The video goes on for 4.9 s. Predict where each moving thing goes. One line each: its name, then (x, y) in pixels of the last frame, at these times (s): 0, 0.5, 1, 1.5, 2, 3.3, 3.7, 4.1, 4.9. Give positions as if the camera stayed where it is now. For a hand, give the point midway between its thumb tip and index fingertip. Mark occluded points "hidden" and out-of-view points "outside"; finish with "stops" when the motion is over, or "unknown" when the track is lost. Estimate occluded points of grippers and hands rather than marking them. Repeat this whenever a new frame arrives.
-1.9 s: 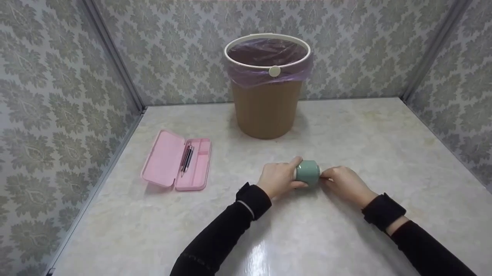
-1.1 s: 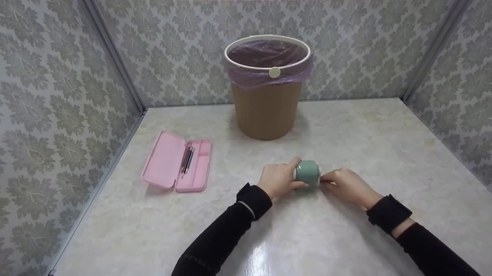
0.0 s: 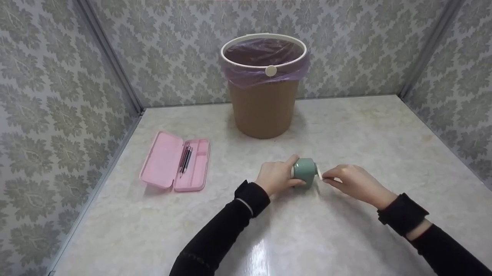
right hand: (319, 179) (321, 174) (319, 171) (320, 168) (322, 163) (315, 157) (316, 168) (318, 177) (317, 181)

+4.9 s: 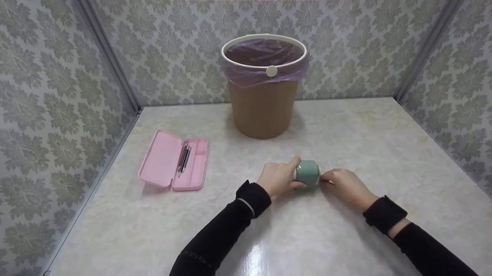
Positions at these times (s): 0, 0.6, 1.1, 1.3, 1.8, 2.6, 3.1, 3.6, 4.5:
right hand: (316, 182) (318, 185) (322, 183) (322, 179) (321, 164) (314, 158) (313, 163) (315, 174) (316, 182)

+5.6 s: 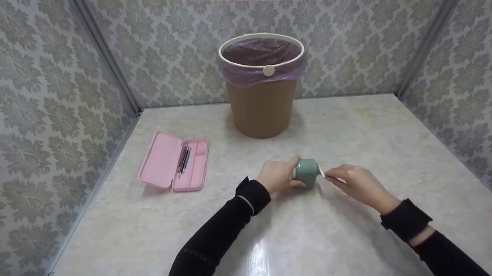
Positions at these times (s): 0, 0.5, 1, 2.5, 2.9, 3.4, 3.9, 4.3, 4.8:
right hand: (322, 178) (320, 162) (315, 155) (315, 181) (316, 183) (319, 185) (322, 182) (322, 176) (320, 162)

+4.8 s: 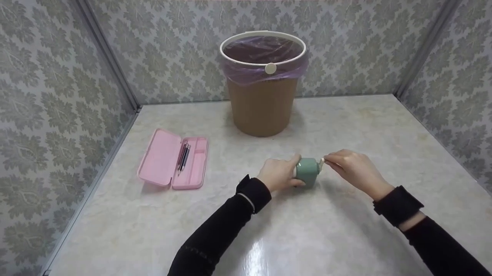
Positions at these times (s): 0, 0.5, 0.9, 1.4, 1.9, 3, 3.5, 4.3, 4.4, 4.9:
right hand: (321, 161) (315, 154) (315, 155) (313, 159) (317, 177) (317, 182) (322, 182) (321, 162) (320, 159) (316, 154)

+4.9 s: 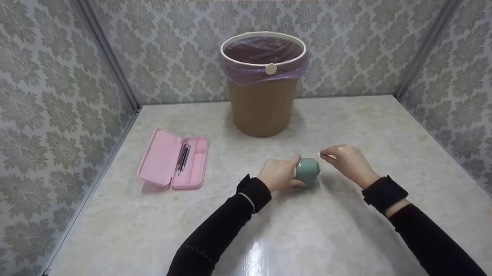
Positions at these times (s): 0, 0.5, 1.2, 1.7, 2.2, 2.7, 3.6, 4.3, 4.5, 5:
right hand: (316, 154) (314, 160) (316, 173) (316, 179) (318, 183) (322, 181) (319, 156) (314, 163) (319, 171) (318, 176)

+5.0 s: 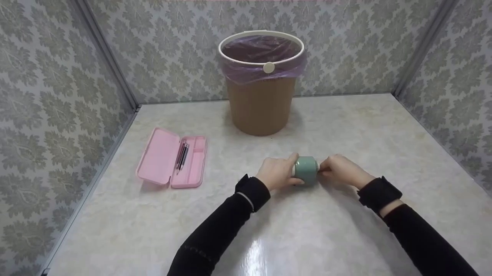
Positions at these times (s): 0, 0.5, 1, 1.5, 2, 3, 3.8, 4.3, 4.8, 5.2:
left hand: (295, 169) (295, 168) (295, 167) (294, 165) (275, 166) (275, 167) (273, 166) stops
right hand: (317, 174) (312, 165) (299, 163) stops

